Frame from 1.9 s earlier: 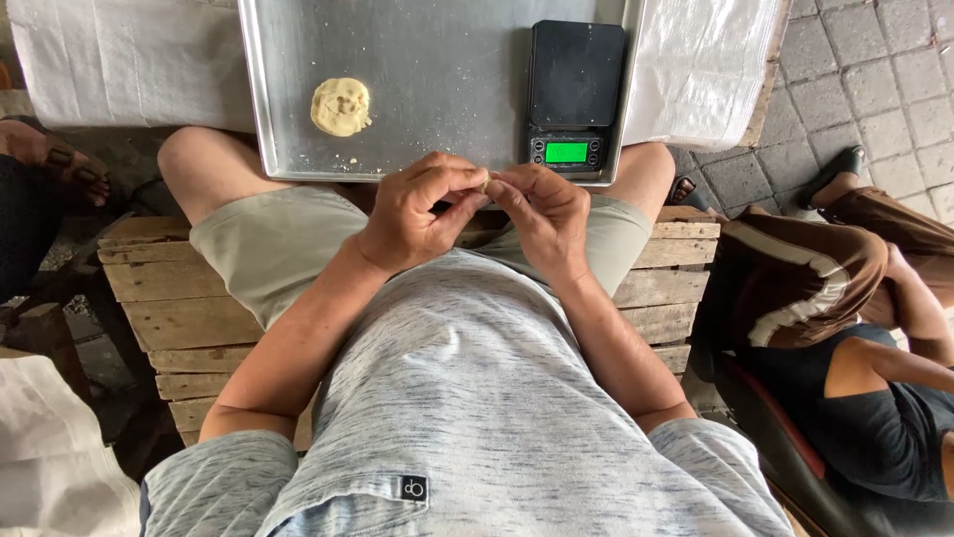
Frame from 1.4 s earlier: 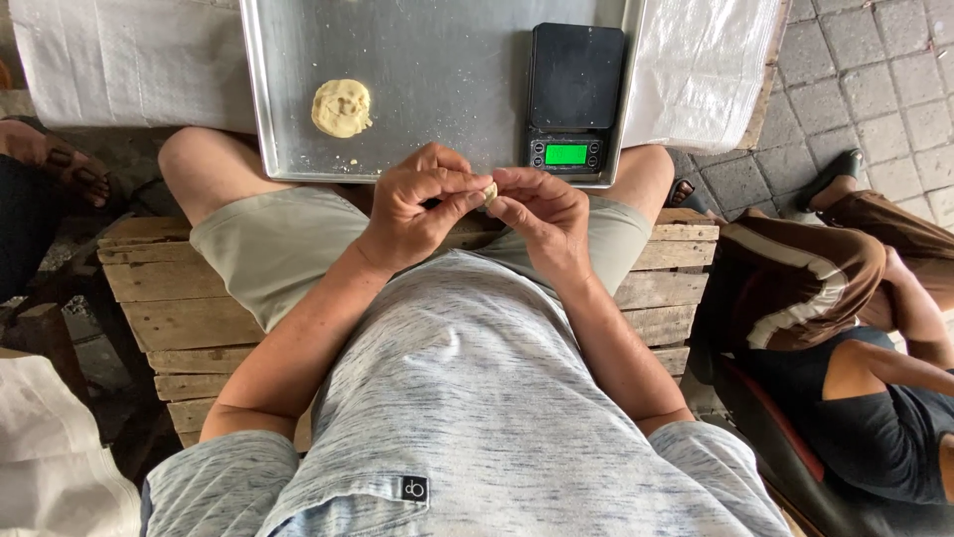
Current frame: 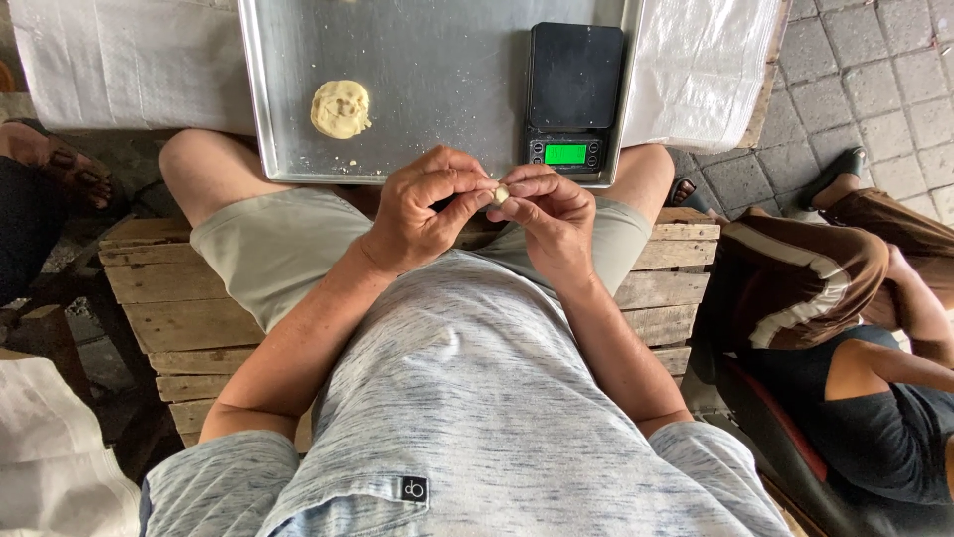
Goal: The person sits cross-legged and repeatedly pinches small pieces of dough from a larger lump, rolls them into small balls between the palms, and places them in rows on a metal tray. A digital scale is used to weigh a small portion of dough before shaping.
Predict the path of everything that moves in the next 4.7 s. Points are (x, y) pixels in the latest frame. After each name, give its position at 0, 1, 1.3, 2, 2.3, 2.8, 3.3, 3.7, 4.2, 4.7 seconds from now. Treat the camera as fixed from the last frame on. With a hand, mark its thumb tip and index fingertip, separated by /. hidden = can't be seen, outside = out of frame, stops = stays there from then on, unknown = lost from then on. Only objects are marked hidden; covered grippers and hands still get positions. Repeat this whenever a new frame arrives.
small pale yellow dough piece: (501, 194) (491, 199) (493, 211) (488, 218) (481, 216) hidden hidden hidden (489, 229) (489, 228)
left hand: (487, 191)/(490, 185) (501, 210)/(507, 207) (500, 217)/(507, 208) (494, 233)/(498, 223) (497, 229)/(498, 219) (496, 235)/(494, 226) (491, 245)/(488, 232) (494, 247)/(491, 232) (506, 250)/(502, 232) (502, 243)/(497, 230)
right hand: (506, 203)/(511, 192) (484, 219)/(488, 191) (482, 212)/(494, 190) (474, 227)/(486, 214) (480, 214)/(487, 213) (479, 227)/(479, 214) (477, 234)/(465, 211) (477, 240)/(475, 219) (478, 235)/(483, 221) (481, 229)/(483, 222)

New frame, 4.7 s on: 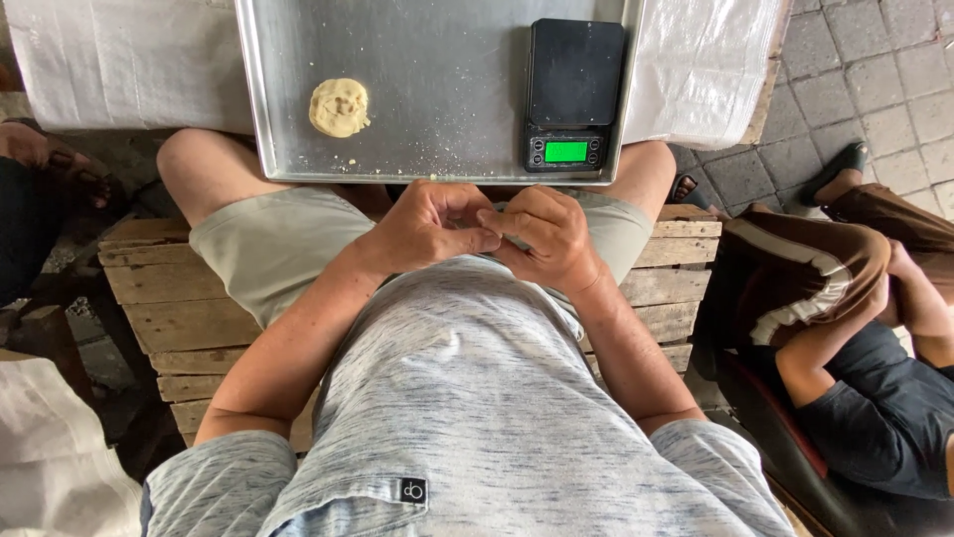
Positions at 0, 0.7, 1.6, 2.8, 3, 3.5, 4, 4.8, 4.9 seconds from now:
small pale yellow dough piece: (490, 228) (490, 227) hidden hidden hidden (477, 223) (477, 219) (478, 213) hidden
left hand: (503, 244)/(499, 230) (498, 234)/(497, 222) (502, 232)/(499, 226) (499, 233)/(496, 233) (497, 229)/(499, 231) (499, 223)/(511, 217) (499, 230)/(503, 241) (487, 228)/(487, 230) (490, 230)/(489, 215)
right hand: (482, 229)/(484, 223) (487, 222)/(484, 209) (479, 223)/(480, 209) (476, 227)/(477, 208) (479, 225)/(481, 210) (480, 220)/(479, 206) (475, 223)/(473, 209) (471, 225)/(470, 205) (472, 221)/(468, 199)

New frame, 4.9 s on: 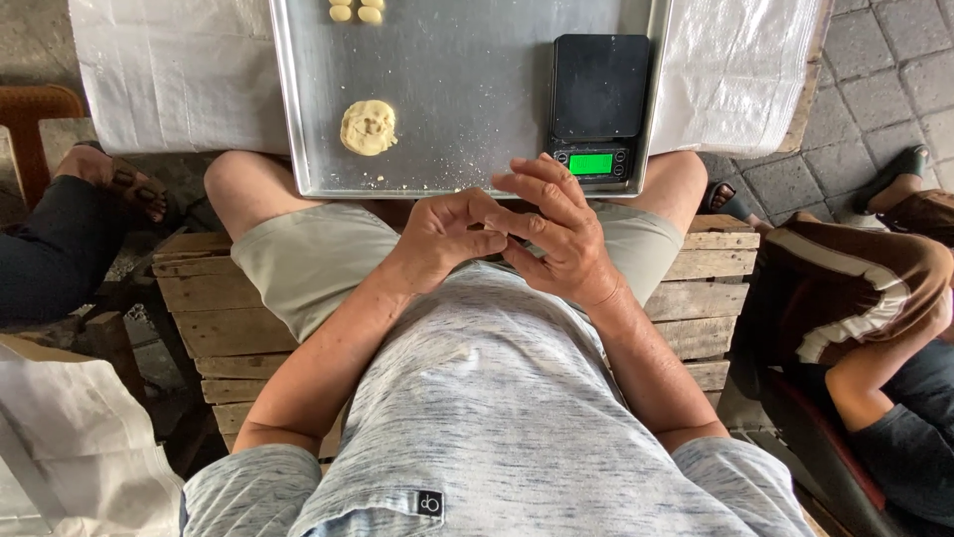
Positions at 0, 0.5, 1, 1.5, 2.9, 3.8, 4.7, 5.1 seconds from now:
left hand: (507, 246)/(507, 231) (510, 245)/(501, 241) (507, 245)/(511, 239) (503, 232)/(526, 236) (506, 241)/(519, 237) (510, 247)/(506, 243) (511, 259)/(518, 242) (506, 253)/(508, 240)

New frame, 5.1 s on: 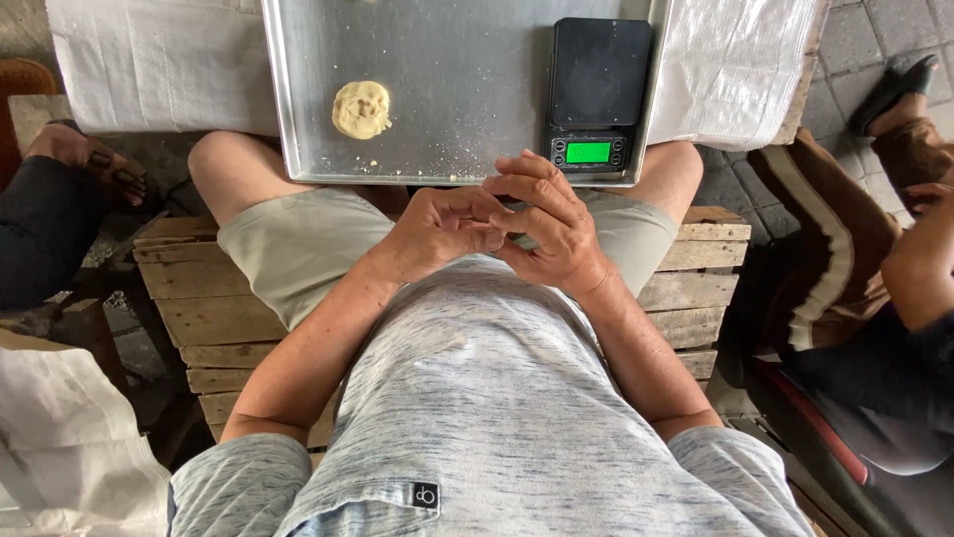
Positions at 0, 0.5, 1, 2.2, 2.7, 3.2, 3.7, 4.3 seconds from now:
left hand: (507, 241)/(509, 228) (509, 237)/(512, 219) (509, 239)/(516, 222) (503, 226)/(507, 221) (516, 230)/(519, 220) (425, 103)/(483, 73) (416, 194)/(485, 20) (304, 88)/outside
right hand: (478, 237)/(484, 218) (489, 230)/(487, 213) (533, 237)/(525, 214) (517, 240)/(518, 224) (504, 219)/(512, 211) (477, 208)/(467, 185) (509, 268)/(528, 90) (454, 323)/(424, 172)

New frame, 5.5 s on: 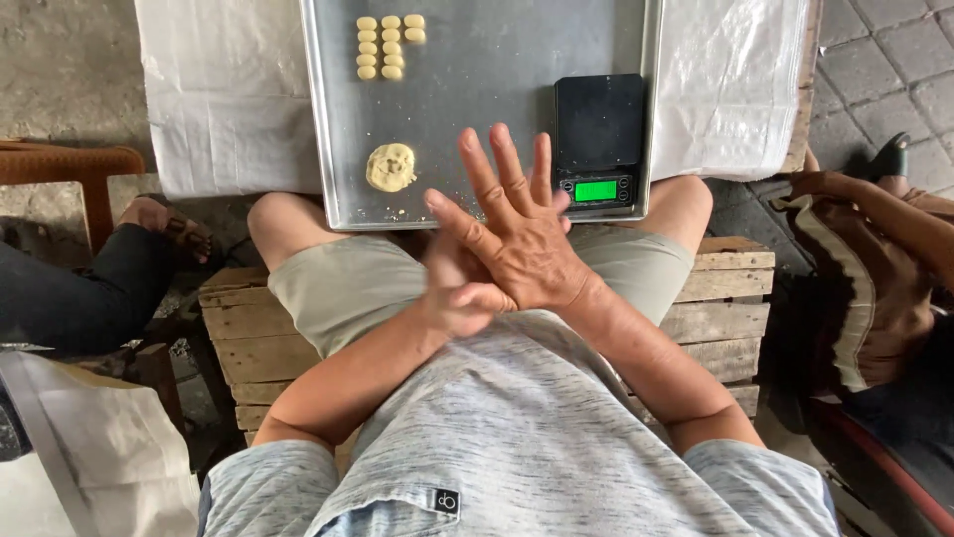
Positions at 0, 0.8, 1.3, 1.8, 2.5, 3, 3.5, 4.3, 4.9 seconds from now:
left hand: (400, 163)/(489, 120) (384, 170)/(489, 132) (394, 183)/(480, 145) (387, 164)/(487, 124) (377, 173)/(486, 132) (357, 149)/(469, 89) (392, 148)/(484, 91) (424, 183)/(521, 147) (390, 149)/(484, 87)
right hand: (458, 305)/(432, 198) (441, 337)/(418, 229) (437, 343)/(412, 222) (441, 305)/(427, 203) (452, 272)/(446, 168) (438, 308)/(406, 214) (423, 333)/(395, 228) (456, 304)/(448, 172) (449, 311)/(436, 192)

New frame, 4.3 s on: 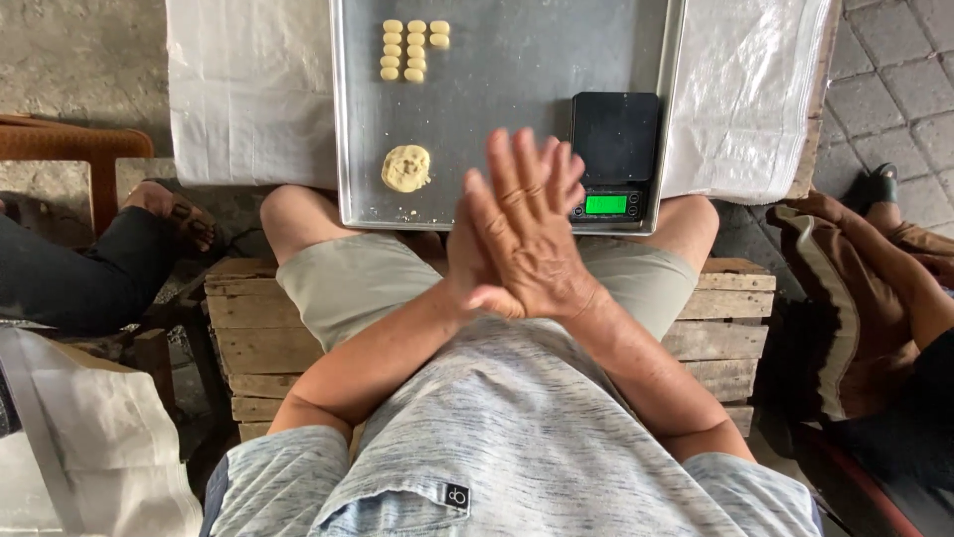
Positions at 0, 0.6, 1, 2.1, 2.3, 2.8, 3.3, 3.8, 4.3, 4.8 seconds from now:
left hand: (444, 187)/(539, 158) (415, 152)/(508, 98) (409, 163)/(507, 110) (431, 194)/(531, 167) (437, 193)/(526, 146) (450, 205)/(553, 189) (412, 160)/(511, 109) (458, 163)/(550, 118) (473, 274)/(497, 163) (437, 213)/(508, 111)
right hand: (470, 307)/(471, 178) (464, 313)/(459, 196) (478, 296)/(467, 191) (480, 290)/(478, 184) (450, 339)/(431, 234) (490, 290)/(491, 180) (459, 320)/(447, 208) (429, 341)/(414, 237) (458, 295)/(450, 183) (545, 222)/(566, 108)

